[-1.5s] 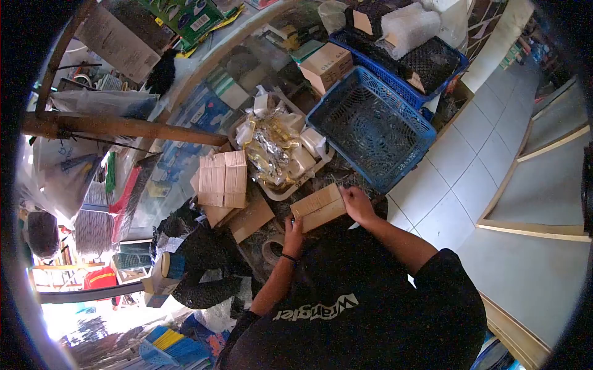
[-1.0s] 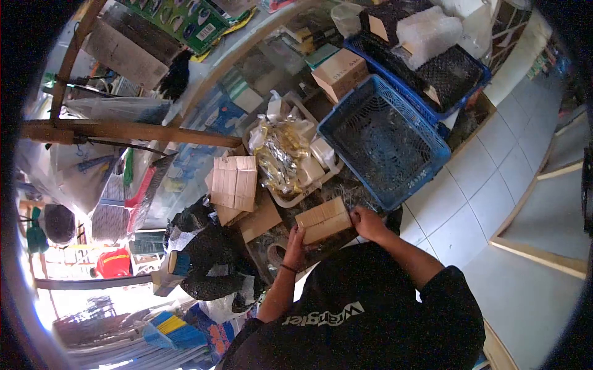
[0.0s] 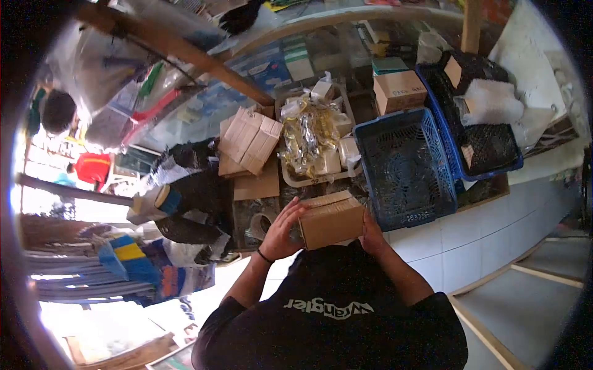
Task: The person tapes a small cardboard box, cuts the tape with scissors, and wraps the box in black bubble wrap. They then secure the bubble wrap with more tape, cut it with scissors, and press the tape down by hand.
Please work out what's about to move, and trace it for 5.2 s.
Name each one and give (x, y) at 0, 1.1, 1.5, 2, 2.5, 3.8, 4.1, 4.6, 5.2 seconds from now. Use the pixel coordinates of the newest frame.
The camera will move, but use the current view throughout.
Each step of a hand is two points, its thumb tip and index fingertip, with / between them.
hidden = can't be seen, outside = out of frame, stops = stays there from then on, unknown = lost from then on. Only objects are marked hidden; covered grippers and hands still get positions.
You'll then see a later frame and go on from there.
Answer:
small brown cardboard box: (331, 220) (318, 217) (317, 223) (328, 209) (315, 209) hidden (315, 211) stops
black bubble wrap sheet: (196, 205) (196, 205) (196, 205) (196, 205) (196, 205) (196, 205) (189, 201) (218, 184) (276, 221)
left hand: (310, 239)/(305, 209) (280, 238)/(273, 218) (286, 248)/(280, 225) (304, 234)/(281, 211) (264, 240)/(257, 234) (251, 237)/(254, 239) (252, 237)/(256, 238) (249, 238)/(251, 241) (285, 270)/(279, 265)
right hand: (364, 211)/(352, 206) (332, 229)/(339, 199) (327, 233)/(334, 199) (336, 216)/(345, 186) (322, 227)/(333, 191) (208, 248)/(208, 238) (205, 236)/(200, 225) (235, 191)/(241, 193) (373, 262)/(361, 243)

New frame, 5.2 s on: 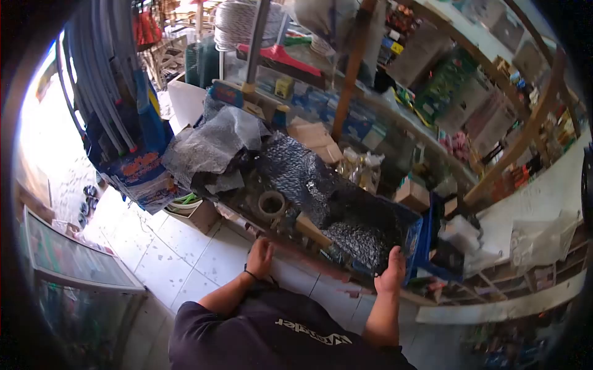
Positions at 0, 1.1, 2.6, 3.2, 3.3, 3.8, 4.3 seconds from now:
black bubble wrap sheet: (329, 199) (323, 252) (331, 308) (388, 311) (389, 310) (374, 305) (356, 297)
left hand: (270, 246)/(267, 239) (257, 177)/(256, 183) (316, 303)/(314, 311) (409, 303)/(409, 304) (405, 309)/(407, 310) (315, 302)/(315, 301) (310, 310)/(322, 294)
right hand: (397, 247)/(385, 240) (387, 318)/(380, 314) (362, 327)/(362, 334) (326, 337)/(329, 332) (325, 335)/(327, 328) (401, 327)/(397, 308) (372, 309)/(374, 298)

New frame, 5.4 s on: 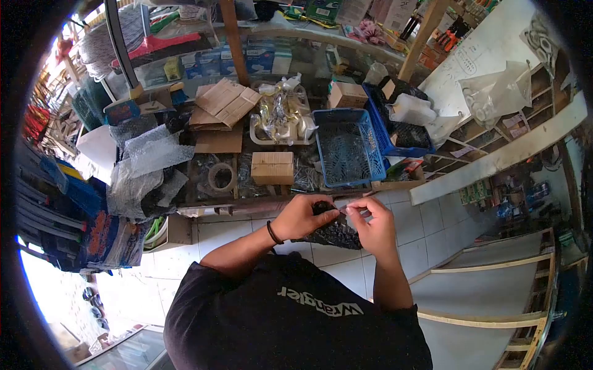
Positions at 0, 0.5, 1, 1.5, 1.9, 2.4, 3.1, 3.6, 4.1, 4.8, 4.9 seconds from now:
black bubble wrap sheet: (332, 231) (324, 237) (313, 222) (320, 224) (333, 222) (300, 227) (323, 237) (332, 237) (323, 212) (269, 182) (267, 178)
scrap of clear tape: (347, 214) (342, 212) (345, 199) (342, 198) (368, 165) (379, 212) hidden hidden hidden hidden hidden
left hand: (337, 215)/(333, 208) (336, 213)/(330, 206) (331, 198)/(323, 196) (340, 220)/(336, 213) (335, 225)/(329, 219) (293, 225)/(286, 221) (324, 234)/(313, 232) (333, 232)/(321, 229) (322, 205)/(315, 201) (270, 170)/(272, 163) (267, 167)/(269, 164)
right hand: (350, 211)/(352, 204) (345, 209)/(347, 202) (358, 196)/(363, 186) (350, 199)/(347, 184) (384, 189)/(387, 162) (383, 210)/(385, 202) (390, 184)/(399, 182) (390, 186)/(400, 182) (339, 241)/(341, 236) (285, 174)/(285, 160) (281, 172)/(283, 158)

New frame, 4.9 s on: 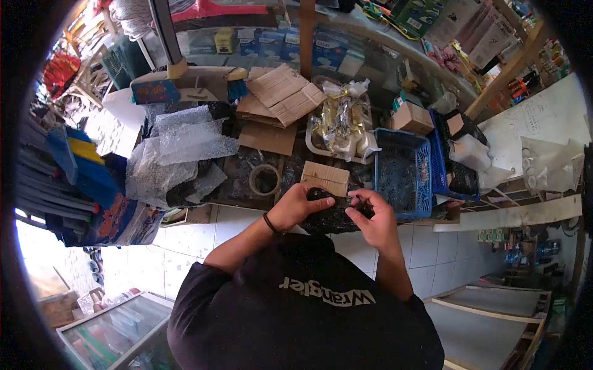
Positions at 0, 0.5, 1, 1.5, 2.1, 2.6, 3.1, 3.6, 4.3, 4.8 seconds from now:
black bubble wrap sheet: (331, 215) (338, 205) (337, 207) (333, 211) (335, 221) (335, 215) (347, 207) (380, 214) (421, 241) (431, 238)
left hand: (335, 204)/(335, 197) (344, 198)/(345, 197) (344, 201)/(346, 199) (337, 204)/(340, 202) (350, 218)/(359, 208) (350, 206)/(352, 202) (353, 195)/(352, 190) (383, 209)/(385, 204) (413, 241)/(414, 239) (424, 243)/(421, 242)
right hand: (348, 211)/(353, 195) (360, 212)/(369, 201) (360, 208)/(367, 201) (359, 206)/(364, 202) (359, 215)/(363, 210) (364, 213)/(370, 210) (372, 211)/(375, 208) (398, 208)/(397, 208) (427, 247)/(431, 245) (437, 248)/(439, 247)

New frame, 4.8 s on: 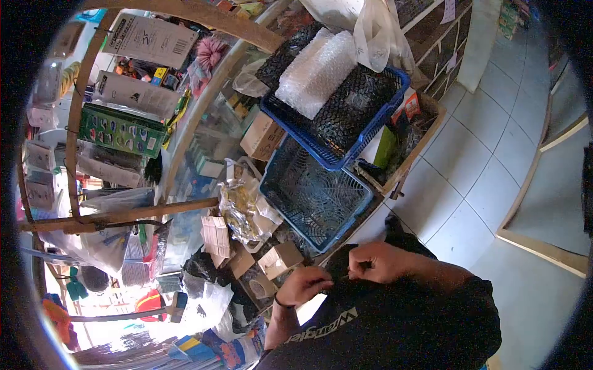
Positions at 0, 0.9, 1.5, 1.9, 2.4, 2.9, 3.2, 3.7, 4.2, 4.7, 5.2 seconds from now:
black bubble wrap sheet: (337, 270) (337, 269) (340, 262) (327, 266) (295, 276) (273, 303) (277, 312) (279, 327) (285, 324) (284, 315) (266, 291)
left hand: (330, 284)/(331, 281) (321, 276)/(317, 276) (323, 272)/(319, 273) (316, 264)/(315, 263) (302, 282)/(299, 274) (276, 308)/(271, 301) (280, 315)/(275, 308) (273, 342)/(274, 330) (277, 338)/(286, 333) (259, 324)/(273, 322) (246, 307)/(257, 310)
right hand: (352, 276)/(357, 270) (396, 177)/(403, 170) (405, 172)/(410, 166) (404, 169)/(407, 164) (409, 168)/(411, 167) (341, 260)/(344, 254) (293, 306)/(292, 290) (293, 324)/(291, 318) (306, 320)/(301, 307) (298, 298)/(296, 298) (283, 271)/(286, 270)

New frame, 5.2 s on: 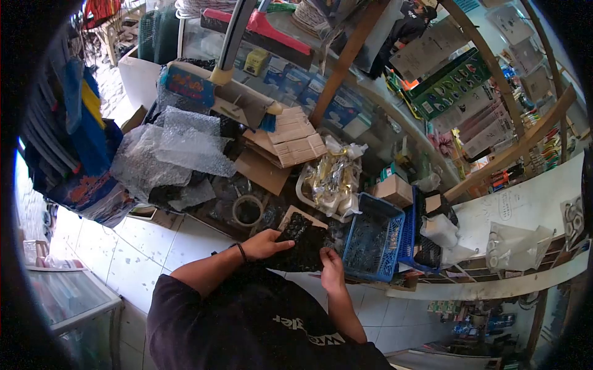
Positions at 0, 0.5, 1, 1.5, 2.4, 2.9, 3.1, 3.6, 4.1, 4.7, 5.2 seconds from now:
small brown cardboard box: (304, 217) (304, 217) (307, 224) (315, 229) (338, 233) (315, 232) (316, 232) (315, 229) (315, 234) (317, 232) (313, 240)
black bubble wrap sheet: (300, 246) (304, 240) (294, 234) (293, 228) (294, 220) (282, 222) (290, 213) (290, 209) (290, 212) (297, 207) (279, 220)
left hand: (297, 243)/(282, 251) (294, 234)/(272, 240) (290, 232)/(274, 235) (294, 218)/(296, 221) (287, 204)/(287, 207) (295, 208)/(299, 210) (300, 231)/(304, 206) (303, 228)/(301, 203) (300, 228)/(297, 203) (307, 229)/(305, 193) (314, 205)/(316, 212)
right hand: (321, 250)/(318, 251) (331, 246)/(327, 246) (315, 247)/(324, 222) (316, 240)/(324, 215) (344, 257)/(370, 230) (326, 254)/(343, 228) (325, 254)/(341, 230) (321, 252)/(342, 226) (338, 240)/(338, 221) (332, 242)/(337, 223) (331, 250)/(334, 224)

